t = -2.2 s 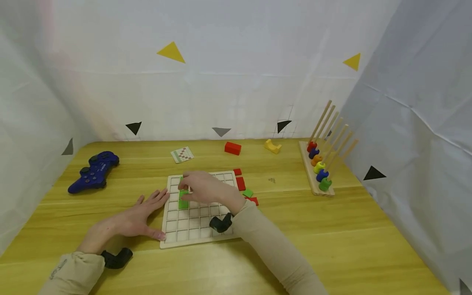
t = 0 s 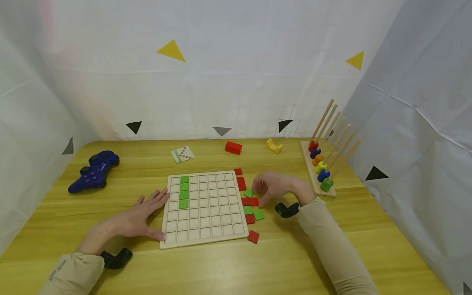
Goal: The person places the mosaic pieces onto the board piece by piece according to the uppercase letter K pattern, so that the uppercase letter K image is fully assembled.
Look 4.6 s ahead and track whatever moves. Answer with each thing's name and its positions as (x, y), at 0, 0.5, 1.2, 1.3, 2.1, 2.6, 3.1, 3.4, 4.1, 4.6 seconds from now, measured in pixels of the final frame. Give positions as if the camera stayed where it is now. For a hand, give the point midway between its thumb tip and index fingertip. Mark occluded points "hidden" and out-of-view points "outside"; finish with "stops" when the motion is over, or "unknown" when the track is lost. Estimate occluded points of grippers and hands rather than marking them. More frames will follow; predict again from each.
green square mosaic tile: (249, 193) (248, 193) (252, 192) (252, 192) (252, 188) (251, 181) (234, 178) (219, 181) (187, 199) (182, 210)
right hand: (261, 199) (255, 193) (258, 192) (258, 192) (258, 189) (257, 182) (241, 181) (227, 184) (193, 202) (191, 209)

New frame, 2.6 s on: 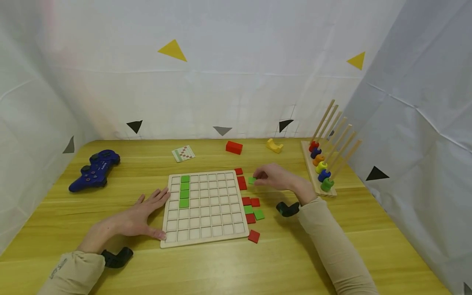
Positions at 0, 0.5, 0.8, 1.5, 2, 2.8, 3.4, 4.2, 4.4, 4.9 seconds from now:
green square mosaic tile: (251, 180) (235, 177) (220, 181) (188, 198) (183, 210) stops
right hand: (258, 182) (242, 180) (228, 184) (194, 201) (191, 209) (191, 214) stops

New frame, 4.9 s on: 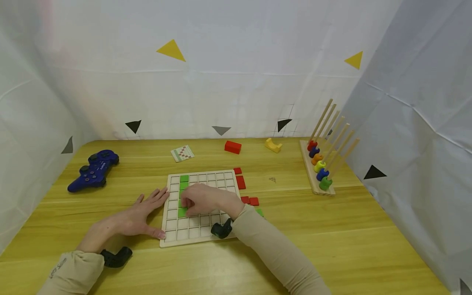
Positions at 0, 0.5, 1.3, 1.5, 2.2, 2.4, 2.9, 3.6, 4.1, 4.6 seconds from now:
right hand: (190, 213) (194, 202) (258, 201) (262, 204) (265, 214) (265, 214) (265, 217) (264, 212) stops

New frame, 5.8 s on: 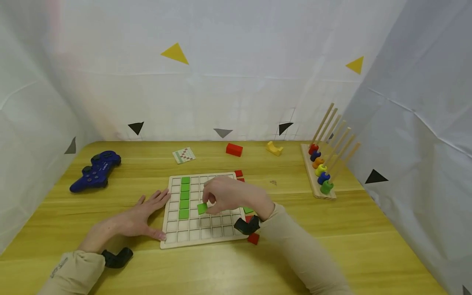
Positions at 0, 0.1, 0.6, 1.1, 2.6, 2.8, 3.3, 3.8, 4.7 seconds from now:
green square mosaic tile: (202, 209) (196, 209) (187, 215) (183, 227) stops
right hand: (212, 210) (206, 210) (194, 216) (191, 228) (193, 222) (192, 223) (200, 215) (236, 200) (266, 196)

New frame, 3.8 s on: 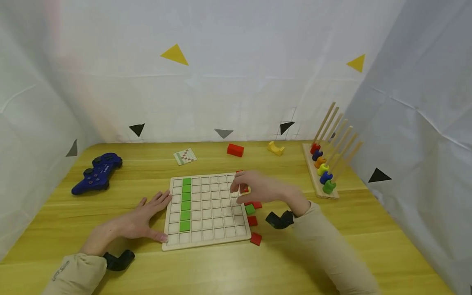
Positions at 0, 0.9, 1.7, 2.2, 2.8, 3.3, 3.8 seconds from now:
right hand: (238, 200) (268, 197) (257, 211) stops

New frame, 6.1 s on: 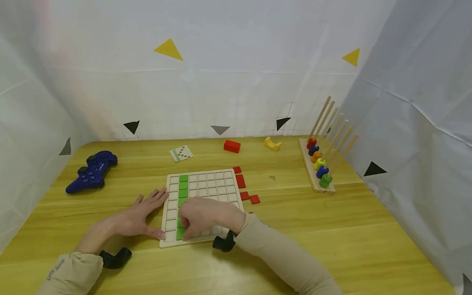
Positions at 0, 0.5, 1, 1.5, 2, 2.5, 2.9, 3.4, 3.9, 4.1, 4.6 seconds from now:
red square mosaic tile: (255, 199) (255, 199) (255, 199) (255, 199) (255, 199) (255, 199) (254, 199) (254, 198) (252, 198) (253, 197) (240, 186)
right hand: (191, 236) (191, 234) (190, 220) (233, 192) (267, 187) (264, 198) (260, 199) (261, 199) (260, 200) (261, 199) (248, 189)

